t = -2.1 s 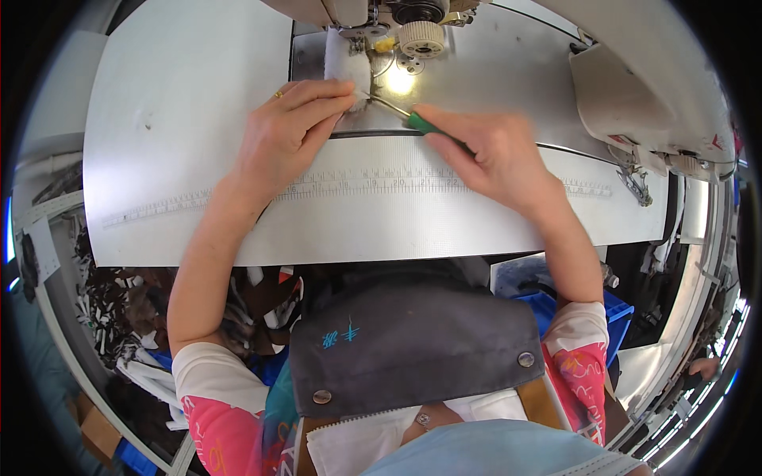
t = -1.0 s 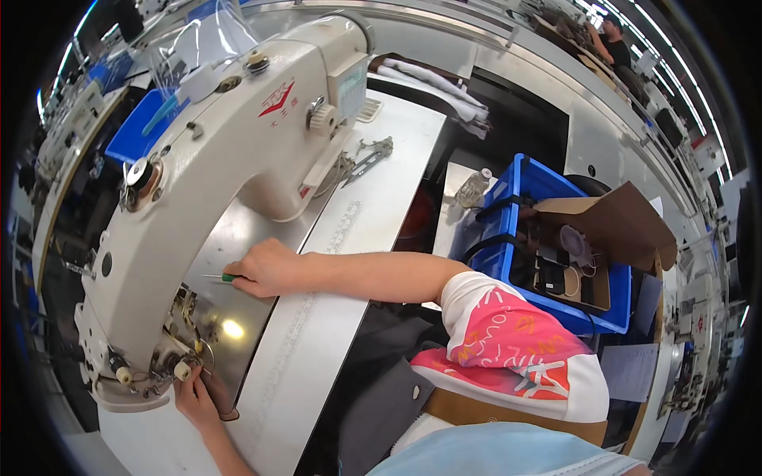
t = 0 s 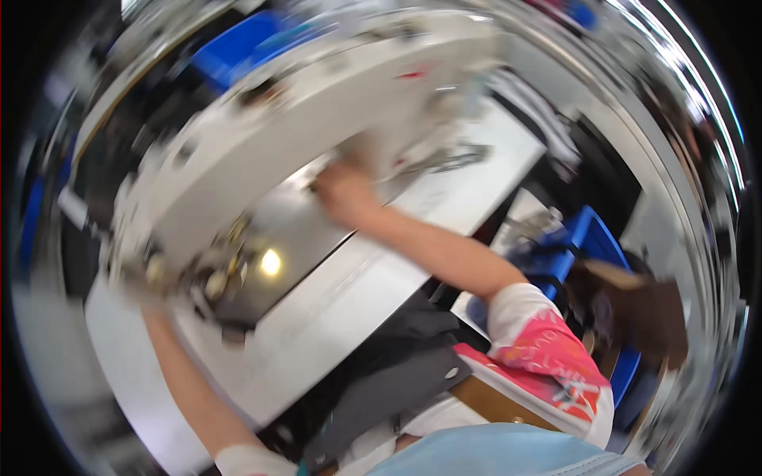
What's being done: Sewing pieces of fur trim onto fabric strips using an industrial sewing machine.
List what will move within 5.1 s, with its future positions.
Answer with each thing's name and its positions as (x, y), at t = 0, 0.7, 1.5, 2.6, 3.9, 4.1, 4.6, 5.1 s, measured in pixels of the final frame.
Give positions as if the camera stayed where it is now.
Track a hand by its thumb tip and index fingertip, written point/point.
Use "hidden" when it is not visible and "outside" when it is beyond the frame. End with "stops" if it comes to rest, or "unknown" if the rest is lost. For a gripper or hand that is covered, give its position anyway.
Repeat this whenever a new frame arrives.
green-handled awl: (314, 186) (349, 158) (343, 196) stops
white-backed brown fur strip with black ribbon: (205, 309) outside hidden hidden hidden hidden hidden hidden
white-backed brown fur strip with black ribbon: hidden hidden (389, 221) (302, 359) (330, 379) (329, 380) (331, 377) (325, 389)
left hand: (154, 197)/(160, 202) outside (131, 172)/(133, 158) (285, 364)/(296, 352) (310, 384)/(309, 367) (331, 391)/(320, 378) (321, 380)/(308, 379) (280, 361)/(266, 342)
right hand: (324, 192)/(321, 184) (348, 153)/(338, 136) (336, 333)/(284, 270) (324, 391)/(298, 382) (338, 372)/(338, 366) (338, 372)/(338, 367) (341, 371)/(343, 365) (321, 376)/(289, 377)

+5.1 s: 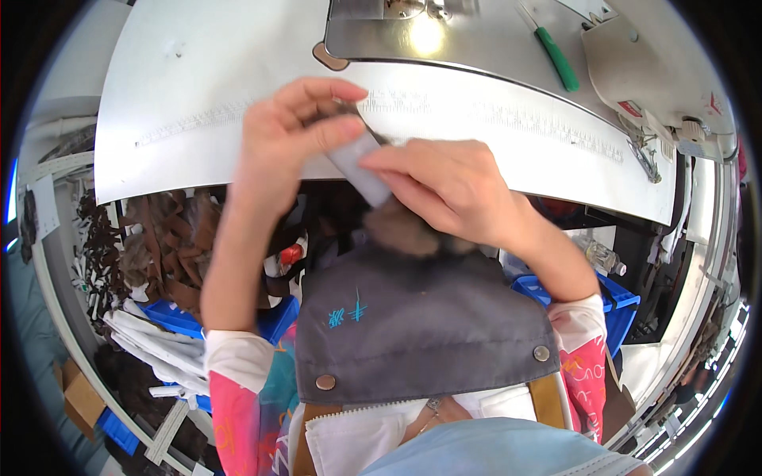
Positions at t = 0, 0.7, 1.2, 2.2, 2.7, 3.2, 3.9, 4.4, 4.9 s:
green-handled awl: (551, 50) (551, 50) (551, 50) (551, 50) (551, 50) (551, 50) (551, 50) (551, 50) (493, 72)
white-backed brown fur strip with black ribbon: (387, 202) (363, 123) (364, 114) (365, 111) (366, 115) (368, 158) (368, 175) (374, 162) (372, 151)
left hand: (354, 125)/(356, 90) (366, 22)/(370, 7) (334, 28)/(366, 10) (350, 22)/(366, 11) (378, 142)/(379, 152) (357, 199)/(378, 190) (365, 255)/(314, 258) (379, 80)/(385, 41) (370, 87)/(379, 50)
right hand: (393, 181)/(364, 148) (395, 70)/(387, 59) (395, 51)/(388, 40) (401, 44)/(401, 38) (399, 142)/(401, 154) (474, 48)/(446, 65) (360, 196)/(344, 204) (367, 218)/(368, 224) (495, 95)/(503, 69)

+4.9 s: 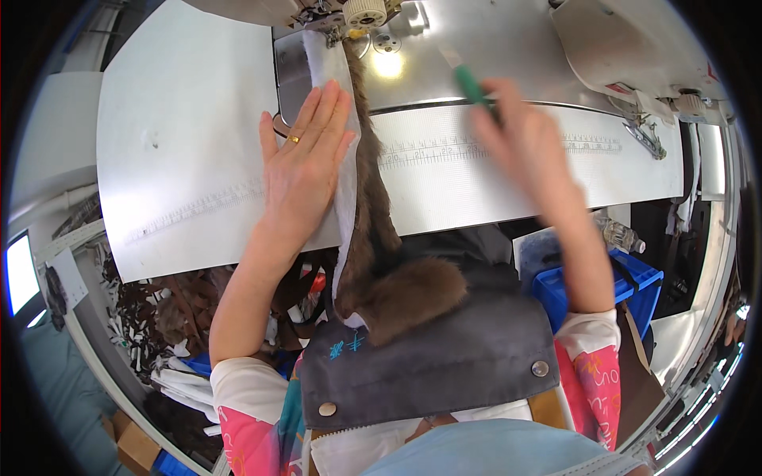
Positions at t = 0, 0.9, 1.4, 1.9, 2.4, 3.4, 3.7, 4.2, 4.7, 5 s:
green-handled awl: (472, 87) (385, 174) (382, 148) (398, 145) (406, 178) (379, 168) (373, 136) (392, 170) (394, 227) (408, 156)
white-backed brown fur strip with black ribbon: (361, 202) (361, 206) (363, 194) (357, 200) (357, 195) (358, 183) (353, 178) (342, 179) (352, 199) (355, 197)
left hand: (347, 135)/(345, 95) (344, 137)/(347, 99) (344, 100)/(344, 70) (350, 154)/(349, 121) unknown
right hand: (478, 112)/(482, 80) (413, 200)/(383, 148) (405, 169)/(377, 120) (407, 177)/(404, 124) (420, 205)/(404, 154) (409, 194)/(379, 142) (394, 159)/(378, 114) (413, 203)/(394, 152) (431, 250)/(406, 213) (419, 186)/(410, 136)

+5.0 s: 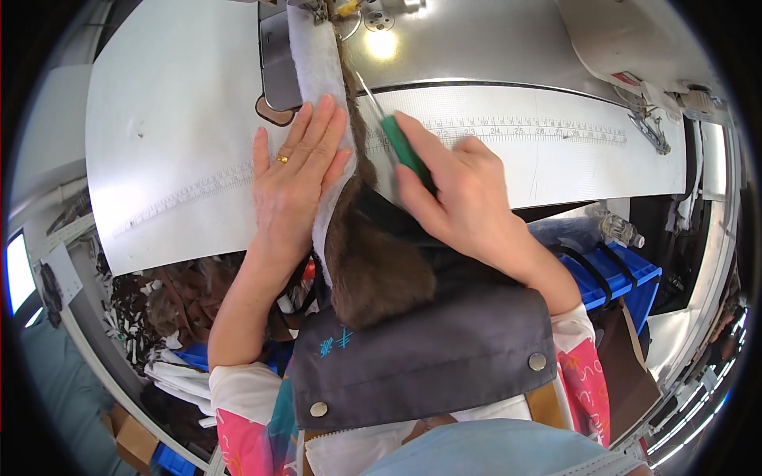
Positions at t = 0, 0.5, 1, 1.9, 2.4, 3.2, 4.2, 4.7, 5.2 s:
green-handled awl: (398, 140) (462, 188) (387, 70) (406, 145) (392, 220) (378, 134) (356, 94) (436, 119) (398, 93)
white-backed brown fur strip with black ribbon: (342, 184) (346, 174) (348, 154) (329, 143) (335, 144) (345, 136) (338, 121) (343, 116) (339, 109)
left hand: (339, 152)/(343, 112) (339, 155)/(342, 117) (347, 148)/(340, 101) (330, 93)/(333, 59) (336, 129)/(336, 88) (344, 158)/(343, 115) (340, 157)/(345, 115) (342, 159)/(345, 120) (344, 137)/(342, 97)
right hand: (409, 172)/(400, 119) (478, 216)/(441, 166) (413, 89)/(381, 51) (438, 167)/(414, 133) (421, 244)/(403, 211) (395, 160)/(387, 116) (378, 116)/(374, 73) (458, 141)/(425, 95) (420, 99)/(388, 70)

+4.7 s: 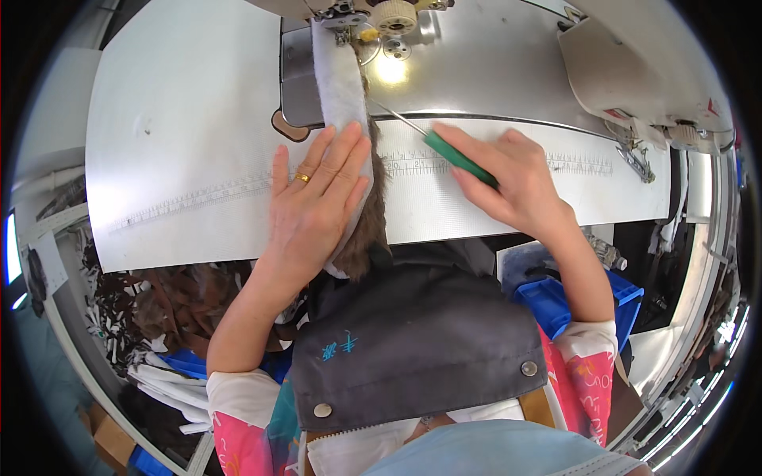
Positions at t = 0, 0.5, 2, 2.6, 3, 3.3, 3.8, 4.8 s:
green-handled awl: (444, 149) (410, 121) (423, 156) (379, 175) (434, 163) (400, 134) (405, 139) (427, 96)
white-backed brown fur strip with black ribbon: (357, 137) (354, 130) (343, 96) (344, 96) (343, 96) (342, 97) (340, 75) (324, 42)
left hand: (352, 178)/(359, 142) (355, 157)/(359, 120) (349, 147)/(359, 109) (351, 153)/(357, 110) (349, 159)/(355, 122) (353, 167)/(358, 135) (341, 124)/(350, 105) (330, 73)/(337, 58)
right hand: (462, 169)/(437, 126) (430, 128)/(403, 98) (427, 180)/(439, 140) (395, 193)/(379, 147) (443, 188)/(432, 145) (421, 154)/(399, 111) (421, 154)/(399, 110) (441, 113)/(428, 78)

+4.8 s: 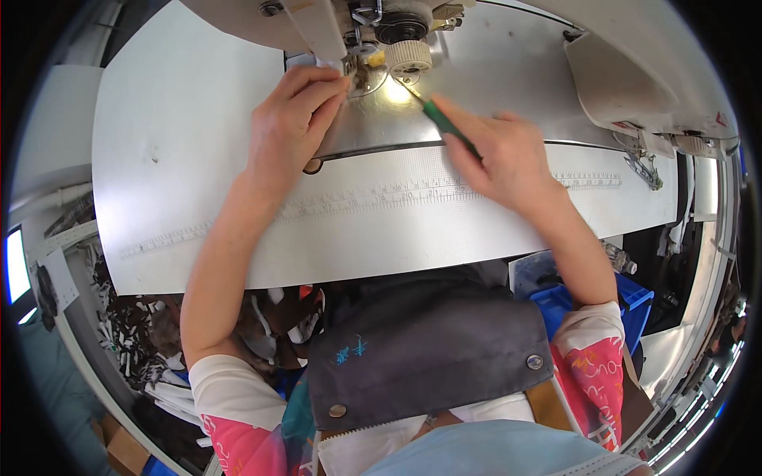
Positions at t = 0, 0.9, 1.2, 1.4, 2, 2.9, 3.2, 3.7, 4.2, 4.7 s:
green-handled awl: (438, 119) (564, 87) (561, 84) (557, 81) (546, 91) (555, 93) stops
white-backed brown fur strip with black ribbon: (330, 65) outside (199, 48) (165, 173) (331, 6) (195, 153) (228, 226) (224, 231) (197, 287) (246, 415)
metal thread snips: (643, 171) (643, 171) (643, 171) (643, 171) (643, 171) (643, 171) (643, 179) (425, 191) (576, 184) (631, 240)
left hand: (338, 98)/(344, 82) outside (176, 45)/(194, 39) (185, 171)/(202, 147) outside (158, 121)/(149, 118) (194, 227)/(188, 199) (200, 234)/(187, 209) (150, 279)/(153, 253) (249, 425)/(245, 425)
right hand: (453, 137)/(438, 101) (568, 101)/(567, 74) (563, 95)/(561, 68) (561, 95)/(561, 67) (554, 102)/(557, 78) (631, 171)/(636, 154) (642, 181)/(644, 167) (443, 191)/(440, 172) (558, 174)/(562, 146) (357, 37)/(365, 36)

